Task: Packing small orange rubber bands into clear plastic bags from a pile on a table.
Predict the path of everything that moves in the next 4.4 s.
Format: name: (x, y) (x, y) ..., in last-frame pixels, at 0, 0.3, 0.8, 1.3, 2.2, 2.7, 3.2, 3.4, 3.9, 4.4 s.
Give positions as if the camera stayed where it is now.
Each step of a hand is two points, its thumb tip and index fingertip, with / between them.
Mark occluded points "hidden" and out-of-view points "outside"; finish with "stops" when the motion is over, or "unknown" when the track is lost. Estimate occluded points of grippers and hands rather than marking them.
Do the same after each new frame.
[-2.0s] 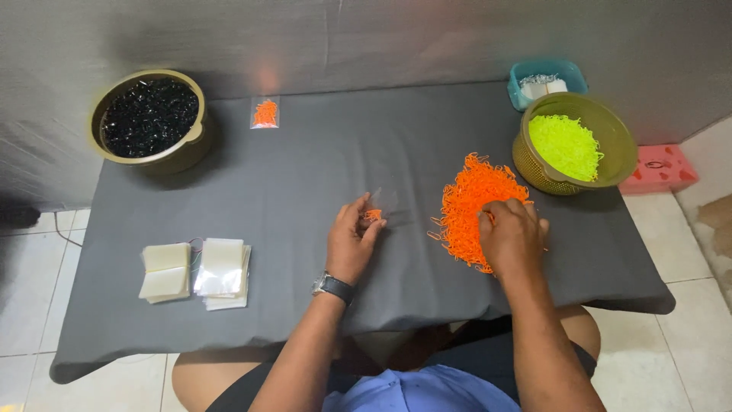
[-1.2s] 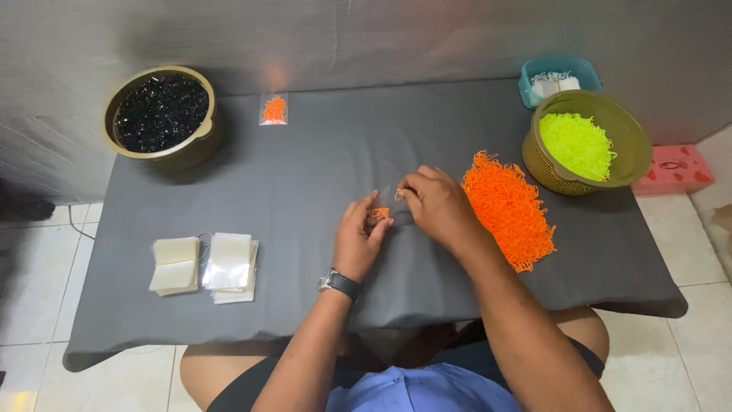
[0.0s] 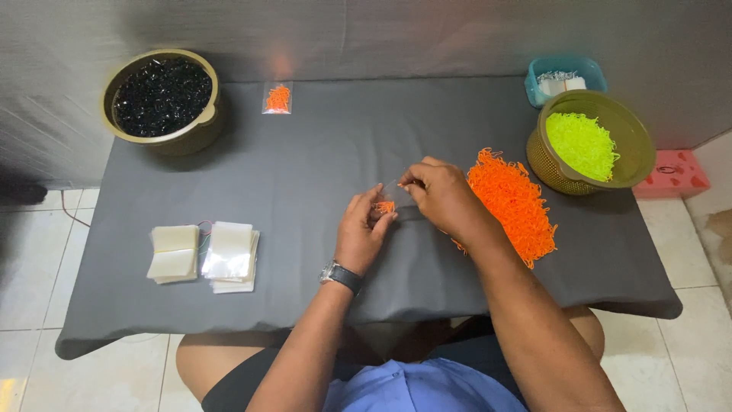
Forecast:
right hand: (410, 188)/(404, 187) (410, 188)/(400, 189) (406, 189)/(400, 186) (406, 183)/(397, 181) (421, 183)/(405, 173) (495, 207)/(500, 197) (500, 210)/(503, 199) (499, 209)/(505, 198) (499, 208)/(496, 200) (471, 192)/(470, 183)

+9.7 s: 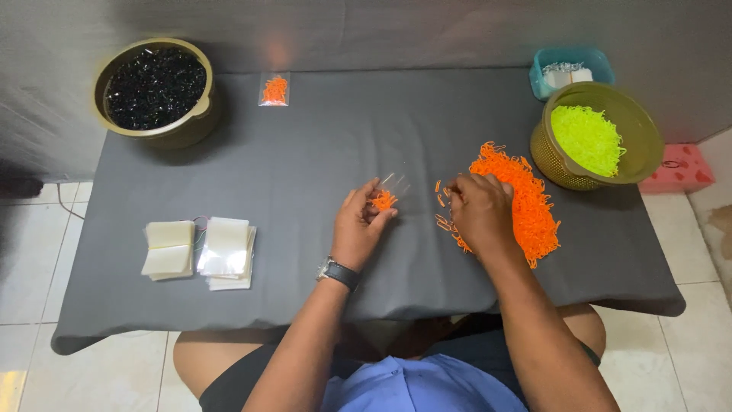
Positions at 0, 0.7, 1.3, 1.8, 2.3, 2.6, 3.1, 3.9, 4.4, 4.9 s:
small clear plastic bag of orange rubber bands: (384, 197) (385, 198) (385, 198) (384, 200) (386, 199) (384, 198) (384, 198) (385, 198) (382, 204) (393, 210)
left hand: (394, 212)/(376, 181) (394, 214)/(378, 181) (394, 214)/(377, 182) (394, 214)/(378, 182) (394, 213)/(377, 182) (393, 213)/(376, 181) (394, 214)/(376, 182) (393, 213)/(376, 181) (398, 217)/(391, 196) (394, 212)/(395, 210)
right hand: (454, 198)/(450, 191) (437, 174)/(436, 166) (485, 192)/(484, 191) (407, 183)/(402, 179) (426, 169)/(419, 161) (423, 214)/(414, 199) (479, 199)/(475, 192) (411, 174)/(404, 162) (405, 197)/(399, 181) (397, 218)/(398, 215)

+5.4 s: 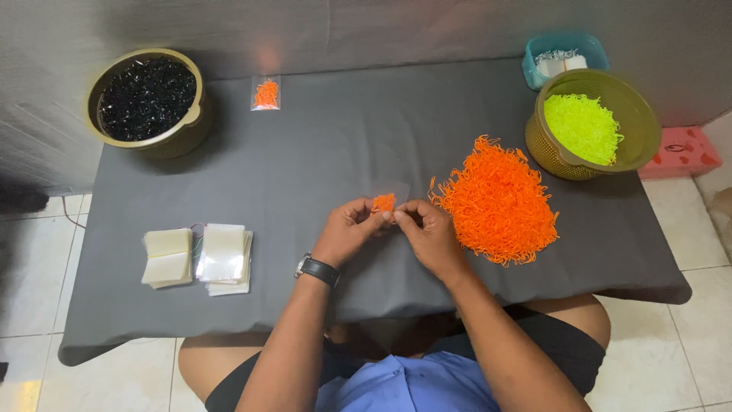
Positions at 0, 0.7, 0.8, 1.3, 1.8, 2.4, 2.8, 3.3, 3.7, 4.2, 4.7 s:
pinch of orange rubber bands: hidden hidden hidden hidden hidden (403, 175) (390, 187) hidden hidden hidden hidden
right hand: (395, 212)/(393, 213) (439, 210)/(434, 199) (435, 206)/(433, 195) (404, 185)/(394, 179) (463, 203)/(459, 191) (407, 179)/(410, 166) (398, 190)/(391, 185) (403, 189)/(383, 185) (416, 223)/(412, 219) (400, 208)/(402, 189) (395, 214)/(395, 193)

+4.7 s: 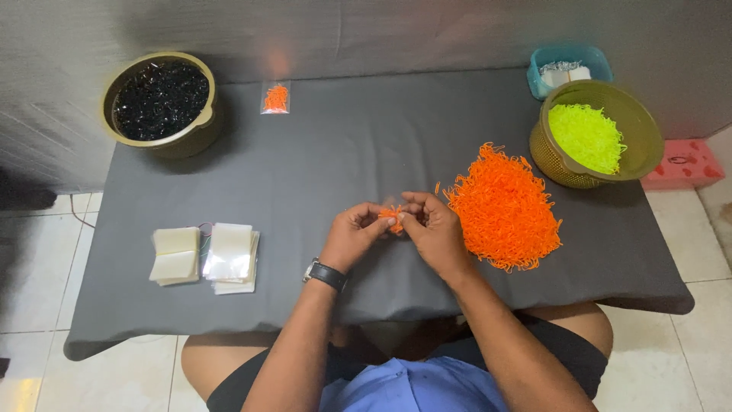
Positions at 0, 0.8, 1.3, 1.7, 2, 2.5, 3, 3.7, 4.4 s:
right hand: (401, 217)/(402, 196) (409, 229)/(410, 205) (406, 236)/(408, 225) (406, 233)/(411, 223) (405, 232)/(406, 222) (408, 219)/(410, 213) (411, 218)/(410, 210) (414, 221)/(416, 213) (405, 223)/(409, 219)

